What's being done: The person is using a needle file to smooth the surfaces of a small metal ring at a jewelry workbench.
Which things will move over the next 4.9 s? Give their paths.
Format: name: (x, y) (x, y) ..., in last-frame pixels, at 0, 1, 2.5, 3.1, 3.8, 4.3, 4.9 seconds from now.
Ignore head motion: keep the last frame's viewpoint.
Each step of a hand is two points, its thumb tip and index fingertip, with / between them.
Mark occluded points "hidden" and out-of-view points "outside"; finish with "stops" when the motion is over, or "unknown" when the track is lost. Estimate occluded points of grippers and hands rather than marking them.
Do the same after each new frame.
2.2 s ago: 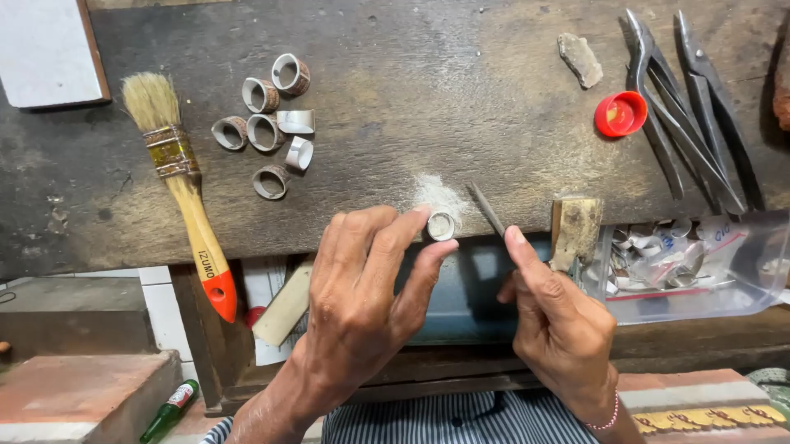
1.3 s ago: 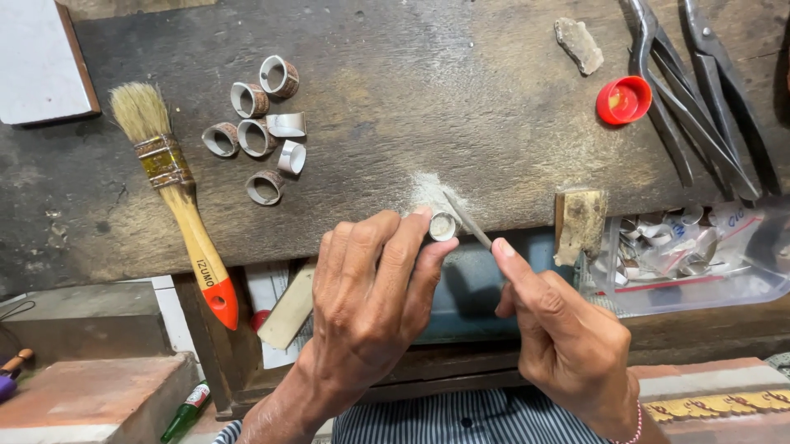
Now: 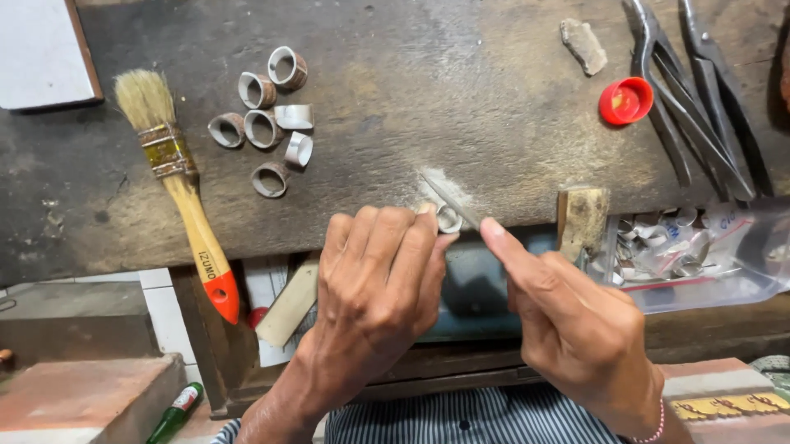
small silver ring: (448, 220) (457, 229) (455, 225) (456, 224) (449, 232) (439, 248) (448, 227)
steel needle file: (453, 203) (456, 226) (437, 187) (456, 204) (436, 198) (446, 200) (453, 200)
left hand: (448, 232)/(433, 228) (463, 240)/(441, 222) (458, 238)/(445, 234) (459, 239)/(440, 225) (449, 242)/(440, 229) (421, 255)/(424, 276) (447, 233)/(432, 242)
right hand: (520, 273)/(495, 230) (524, 286)/(490, 251) (505, 254)/(472, 215) (525, 274)/(500, 233) (506, 262)/(467, 224) (505, 264)/(478, 232) (516, 273)/(494, 232)

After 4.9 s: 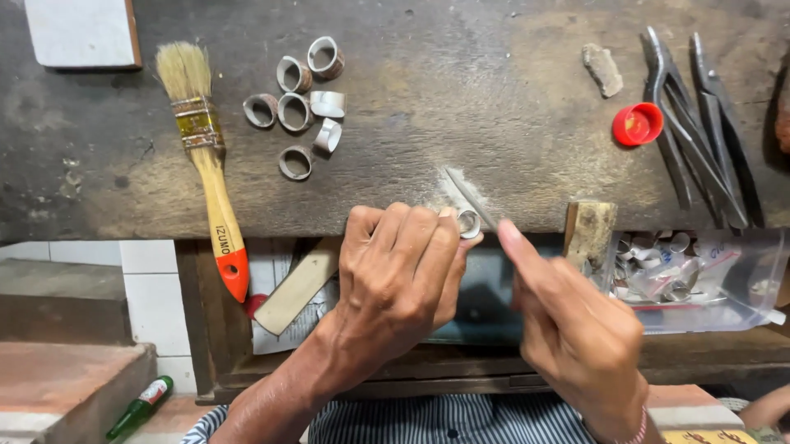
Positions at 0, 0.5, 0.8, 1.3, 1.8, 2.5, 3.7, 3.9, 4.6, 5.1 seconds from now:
small silver ring: (468, 223) (468, 224) (472, 220) (477, 221) (479, 220) (479, 223) (514, 259) (518, 263) (523, 277) (515, 271)
steel needle file: (472, 200) (474, 222) (470, 195) (464, 190) (486, 203) (464, 181) (521, 237) (533, 237) (564, 215) (560, 219)
left hand: (467, 228)/(450, 236) (471, 231)/(454, 221) (472, 227)/(451, 247) (481, 229)/(462, 227) (478, 227)/(462, 229) (480, 230)/(463, 228) (516, 287)/(522, 244) (508, 278)/(517, 255) (517, 303)/(522, 261) (512, 301)/(515, 253)
right hand: (527, 275)/(510, 233) (533, 287)/(511, 253) (531, 259)/(511, 223) (529, 252)/(501, 217) (543, 278)/(524, 238) (520, 251)/(501, 204) (520, 278)/(528, 254) (526, 276)/(529, 252) (558, 266)/(545, 234) (557, 268)/(544, 236)

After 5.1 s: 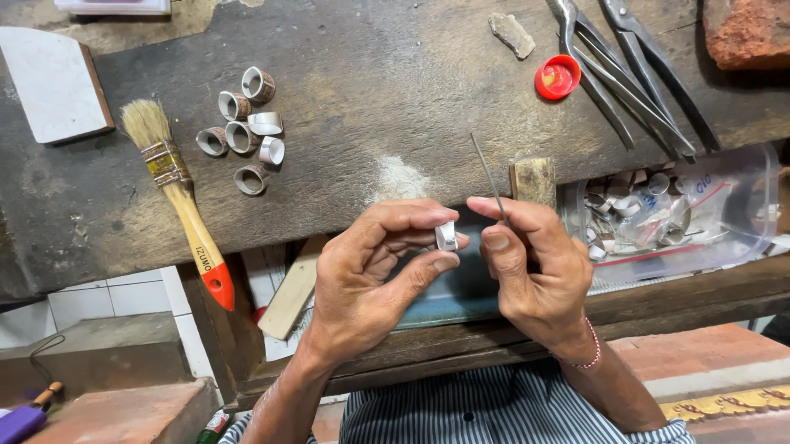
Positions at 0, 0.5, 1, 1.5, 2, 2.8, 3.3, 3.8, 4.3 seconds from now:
small silver ring: (446, 236) (426, 230) (409, 230) (405, 229) (410, 228) (403, 226) (354, 221) (343, 203) (386, 217)
steel needle file: (490, 181) (479, 192) (463, 200) (454, 204) (443, 205) (448, 209) (421, 186) (420, 182) (423, 189)
left hand: (450, 263)/(442, 219) (434, 255)/(417, 223) (437, 249)/(407, 237) (434, 245)/(406, 242) (433, 249)/(412, 240) (417, 251)/(389, 232) (376, 239)/(350, 202) (361, 228)/(334, 185) (384, 232)/(381, 201)
right hand: (494, 227)/(481, 201) (488, 234)/(476, 208) (478, 241)/(470, 213) (471, 244)/(467, 218) (467, 247)/(462, 219) (466, 244)/(460, 218) (460, 244)/(440, 206) (453, 236)/(441, 200) (464, 236)/(445, 204)

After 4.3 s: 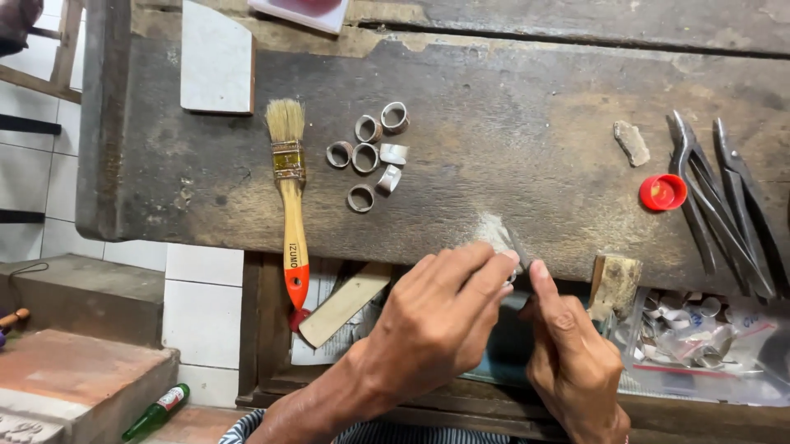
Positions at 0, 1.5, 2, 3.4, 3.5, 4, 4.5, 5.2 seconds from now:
small silver ring: (511, 274) (532, 263) (538, 260) (536, 263) (540, 266) (536, 263) stops
steel needle file: (518, 249) (525, 261) (526, 260) (519, 238) (524, 251) (522, 245) (517, 237) (528, 268)
left hand: (505, 287)/(511, 258) (532, 275)/(529, 244) (538, 269)/(527, 255) (536, 273)/(523, 259) stops
right hand: (543, 304)/(541, 271) (557, 328)/(551, 287) (561, 323)/(554, 284) (563, 306)/(548, 266) (571, 323)/(551, 280) (571, 316)/(550, 272) (568, 304)/(543, 261) (578, 332)/(558, 296)

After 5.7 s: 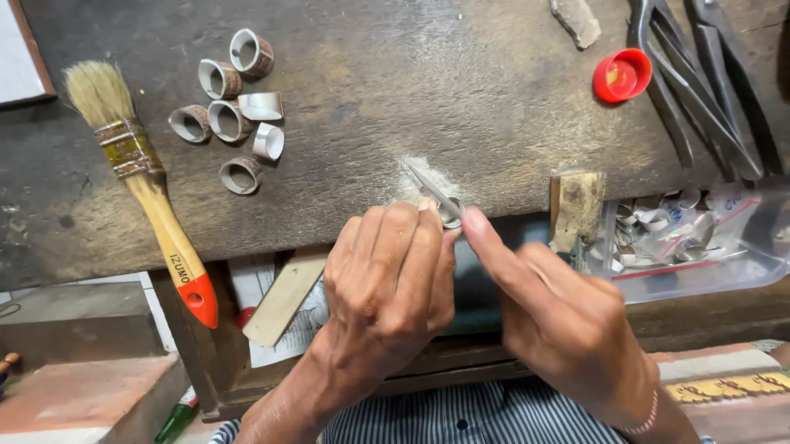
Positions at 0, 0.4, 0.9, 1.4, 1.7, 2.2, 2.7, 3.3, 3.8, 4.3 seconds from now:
steel needle file: (436, 192) (432, 189) (430, 190) (434, 192) (432, 188) (460, 209) (450, 216) (427, 177) (432, 176) (438, 176)
left hand: (452, 229)/(436, 217) (447, 228)/(433, 218) (448, 223)/(428, 219) (453, 228)/(430, 207) (451, 229)/(426, 209) (455, 228)/(433, 205) (450, 225)/(432, 210) (447, 226)/(433, 210) (445, 218)/(431, 199) (443, 221)/(430, 204)
right hand: (512, 260)/(473, 223) (510, 259)/(469, 220) (510, 254)/(474, 218) (504, 264)/(479, 222) (503, 259)/(474, 218) (524, 278)/(503, 237) (524, 277)/(496, 239) (500, 240)/(465, 201) (507, 244)/(474, 203) (504, 248)/(478, 199)

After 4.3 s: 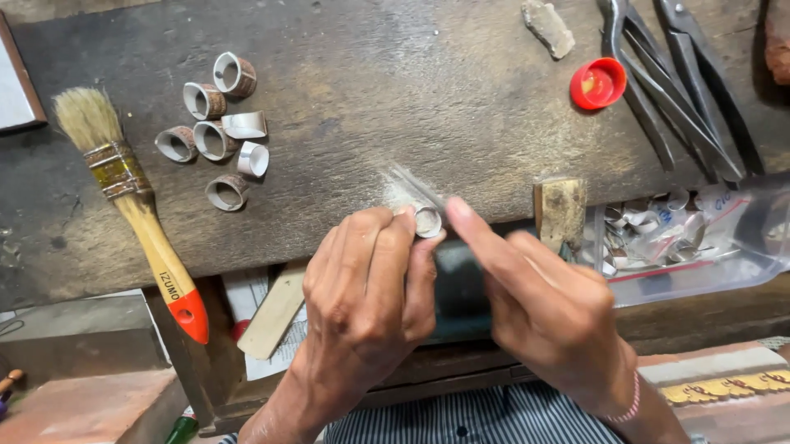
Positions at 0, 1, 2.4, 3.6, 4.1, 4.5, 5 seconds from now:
steel needle file: (421, 189) (446, 228) (434, 217) (453, 207) (450, 212) (425, 208) (416, 201)
right hand: (488, 258)/(461, 211) (505, 283)/(483, 249) (497, 275)/(471, 239) (504, 269)/(493, 226) (496, 276)/(486, 236) (480, 268)/(460, 232) (483, 258)/(453, 226)

